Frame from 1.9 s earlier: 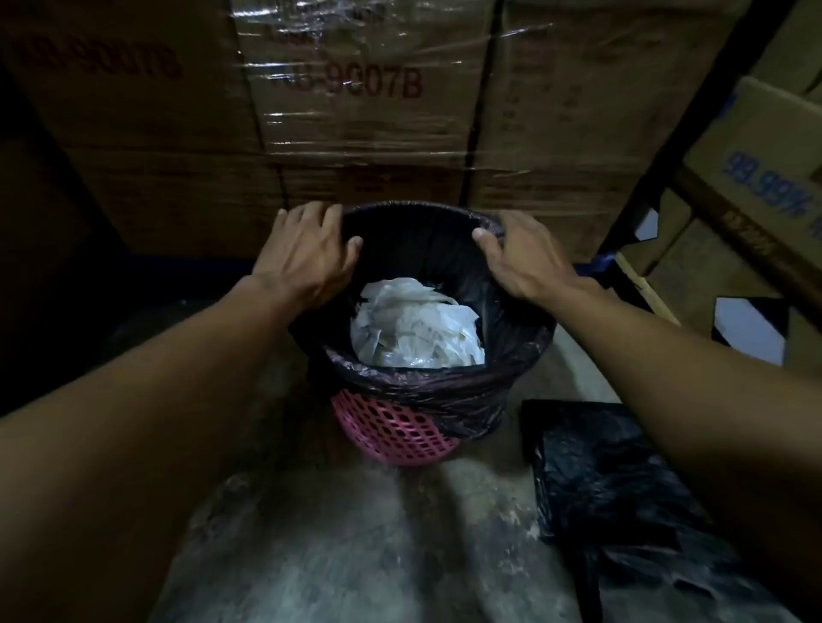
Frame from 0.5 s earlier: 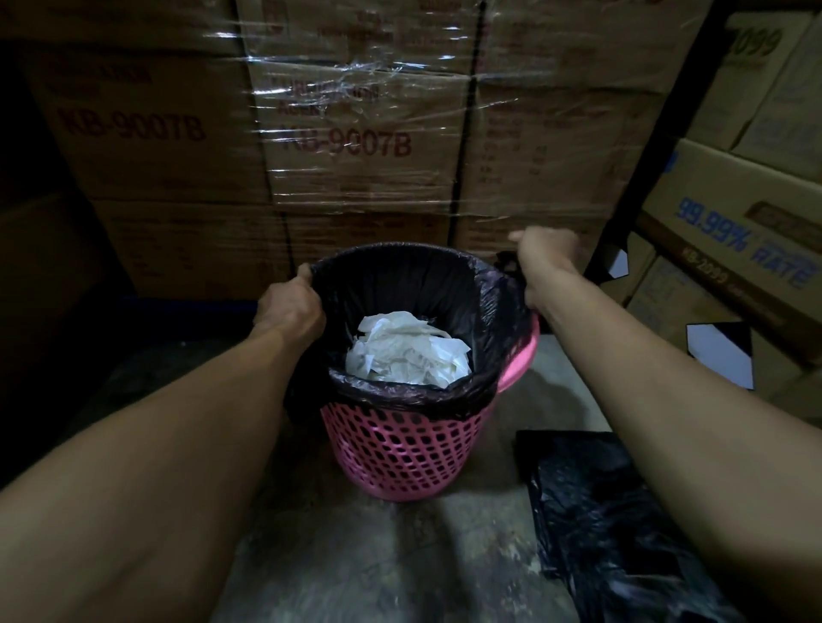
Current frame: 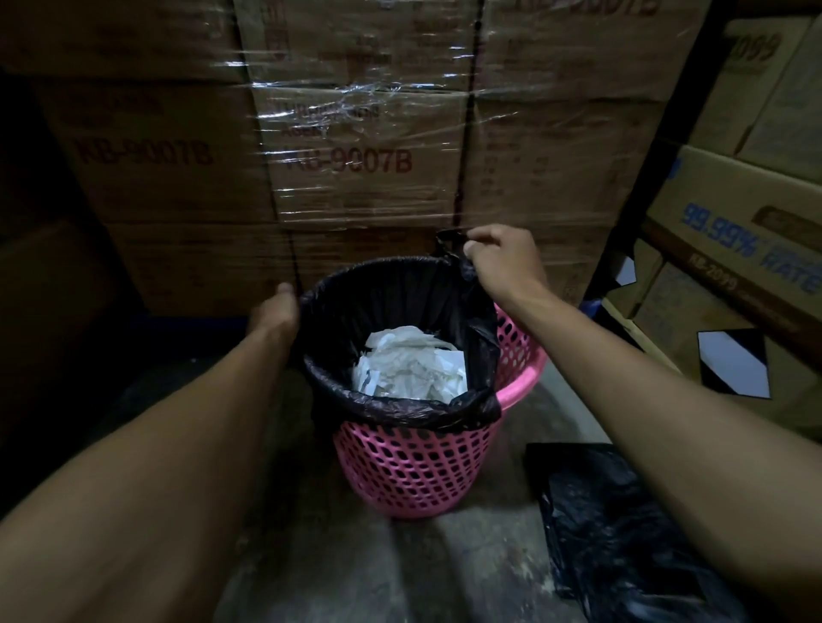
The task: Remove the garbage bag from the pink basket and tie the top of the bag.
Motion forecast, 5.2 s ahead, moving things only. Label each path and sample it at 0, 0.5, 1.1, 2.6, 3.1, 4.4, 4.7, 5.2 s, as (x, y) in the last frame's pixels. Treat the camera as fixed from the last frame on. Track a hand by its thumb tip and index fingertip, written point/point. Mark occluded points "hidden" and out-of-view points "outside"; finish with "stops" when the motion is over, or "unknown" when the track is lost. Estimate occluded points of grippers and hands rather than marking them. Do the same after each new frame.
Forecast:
left hand: (294, 287)/(297, 309) (310, 363)/(324, 363) (277, 244)/(284, 249) (369, 183)/(375, 183) (438, 262)/(441, 254) (434, 268)/(420, 261) (397, 253)/(407, 260) (375, 239)/(385, 250)
right hand: (465, 243)/(462, 234) (466, 254)/(464, 257) (478, 248)/(488, 250) (455, 188)/(461, 180) (390, 201)/(393, 197) (460, 207)/(459, 203) (440, 285)/(419, 239) (413, 303)/(425, 272)

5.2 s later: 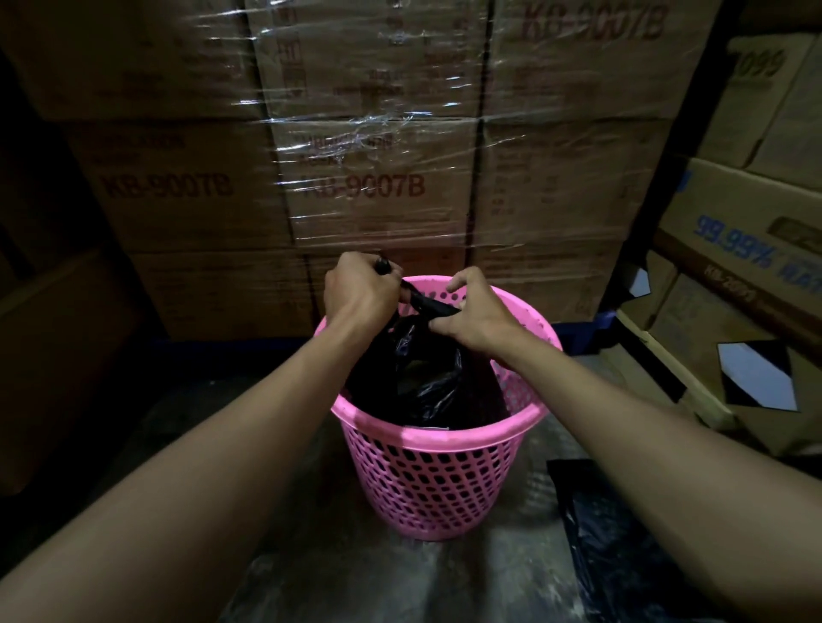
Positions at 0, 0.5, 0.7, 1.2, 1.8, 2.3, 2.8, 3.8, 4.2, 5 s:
filled black garbage bag: (424, 382) (427, 376) (427, 369) (430, 366) (430, 378) (431, 379) (436, 392) stops
left hand: (395, 266)/(404, 276) (415, 276)/(423, 280) (403, 274)/(415, 281) (415, 267)/(416, 272) (383, 276)/(384, 294) (411, 308)/(404, 336) (387, 355)/(380, 350) (414, 319)/(422, 305) (451, 335)/(452, 317) (448, 301)/(459, 319)
right hand: (432, 326)/(443, 295) (424, 308)/(429, 300) (409, 265)/(410, 246) (464, 237)/(453, 251) (501, 276)/(500, 273) (469, 333)/(465, 332) (498, 357)/(490, 347) (476, 273)/(469, 278) (466, 256)/(467, 251) (472, 286)/(468, 286)

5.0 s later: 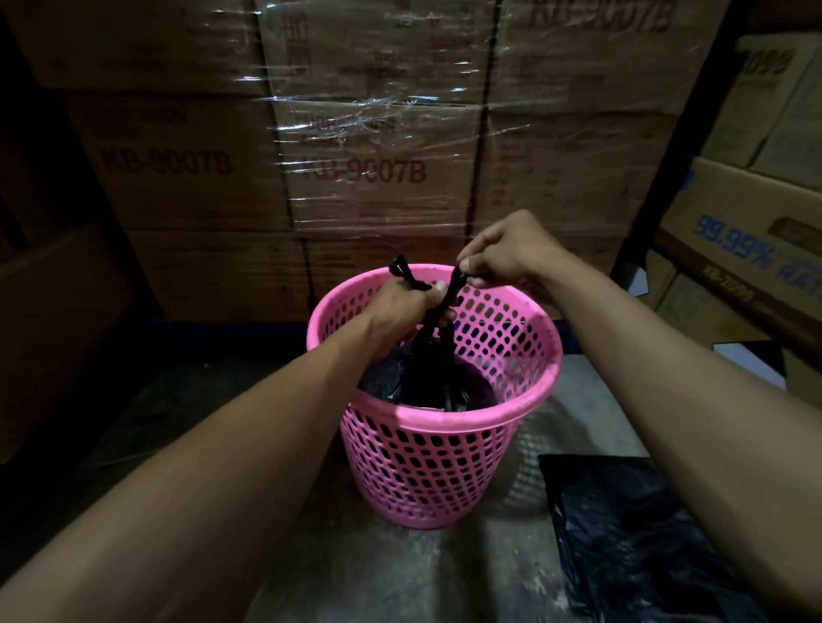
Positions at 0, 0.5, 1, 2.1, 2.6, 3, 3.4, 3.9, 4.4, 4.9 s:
left hand: (444, 286)/(454, 305) (420, 306)/(439, 319) (434, 324)/(445, 331) (438, 335)/(443, 322) (419, 316)/(420, 311) (422, 316)/(412, 323) (431, 332)/(423, 338) (433, 350)/(440, 353) (424, 343)/(432, 343) (428, 341)/(424, 337)
right hand: (469, 271)/(464, 270) (469, 241)/(461, 242) (497, 251)/(489, 246) (495, 264)/(501, 246) (428, 361)/(446, 346) (442, 340)/(448, 340) (449, 332)/(436, 323) (463, 335)/(450, 326) (456, 348)/(449, 339) (433, 355)/(441, 348)

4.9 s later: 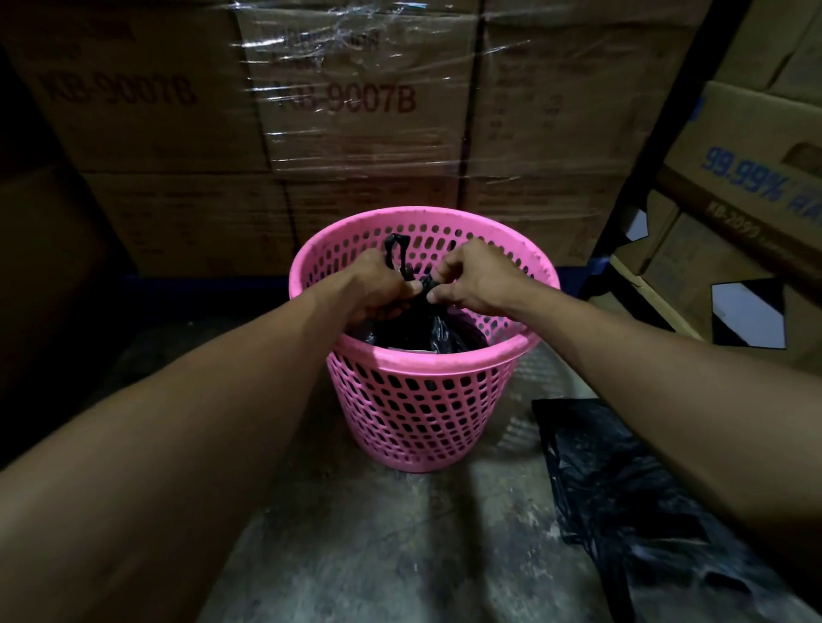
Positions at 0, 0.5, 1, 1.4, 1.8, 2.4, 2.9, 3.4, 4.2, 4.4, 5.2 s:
left hand: (421, 286)/(417, 282) (406, 283)/(391, 280) (387, 280)/(373, 266) (372, 257)/(363, 254) (367, 255)/(359, 249) (428, 187)/(423, 197) (451, 160)/(445, 185) (406, 191)/(425, 165) (365, 187)/(389, 179) (372, 185)/(383, 179) (345, 236)/(334, 253)
right hand: (427, 300)/(436, 291) (427, 314)/(440, 317) (423, 320)/(430, 322) (431, 333)/(440, 335) (436, 342)/(444, 342) (411, 289)/(420, 280) (407, 300)/(414, 282) (412, 259)/(416, 264) (412, 230)/(428, 233) (402, 221)/(421, 233) (433, 174)/(425, 203)

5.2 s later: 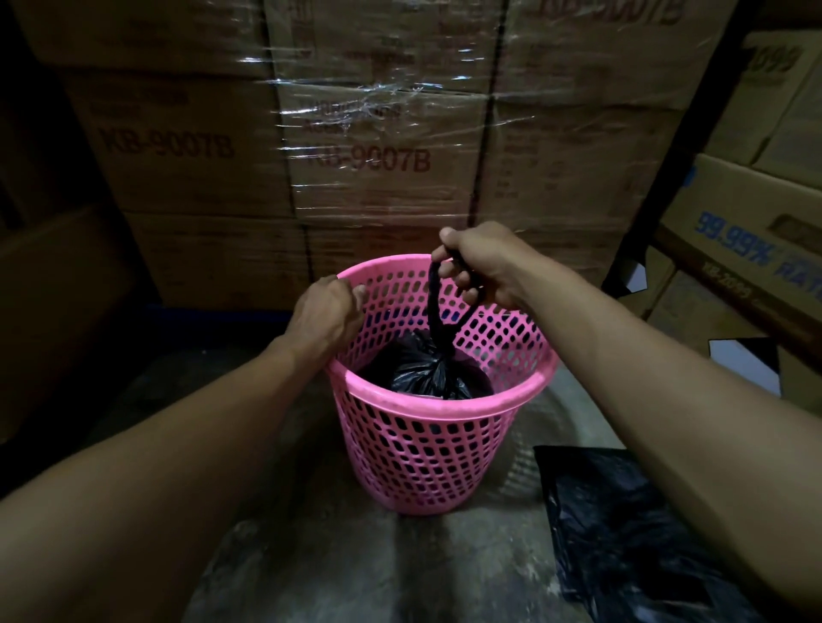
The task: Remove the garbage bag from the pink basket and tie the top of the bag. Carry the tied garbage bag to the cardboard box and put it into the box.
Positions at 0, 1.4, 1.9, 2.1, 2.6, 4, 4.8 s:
filled black garbage bag: (426, 371) (426, 315) outside hidden hidden hidden hidden
left hand: (359, 282)/(348, 296) (358, 274)/(345, 269) outside unknown
right hand: (443, 233)/(435, 258) (422, 104)/(415, 108) outside unknown

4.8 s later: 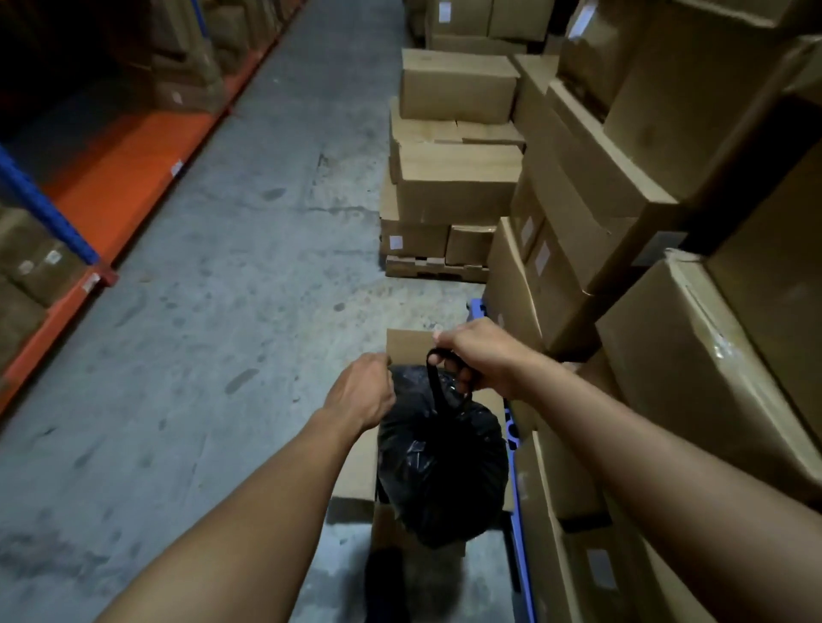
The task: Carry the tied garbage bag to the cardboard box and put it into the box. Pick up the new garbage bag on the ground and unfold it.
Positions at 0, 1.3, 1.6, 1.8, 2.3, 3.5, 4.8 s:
filled black garbage bag: (443, 469) (429, 435) (428, 436) (425, 452) (425, 452) hidden hidden
left hand: (386, 370)/(384, 365) (412, 452)/(418, 431) (417, 441)/(419, 430) (416, 419)/(417, 393) (476, 271)/(472, 256) unknown
right hand: (436, 335)/(431, 358) (442, 434)/(442, 432) (449, 426)/(449, 428) (464, 403)/(461, 407) (518, 263)/(523, 265) unknown

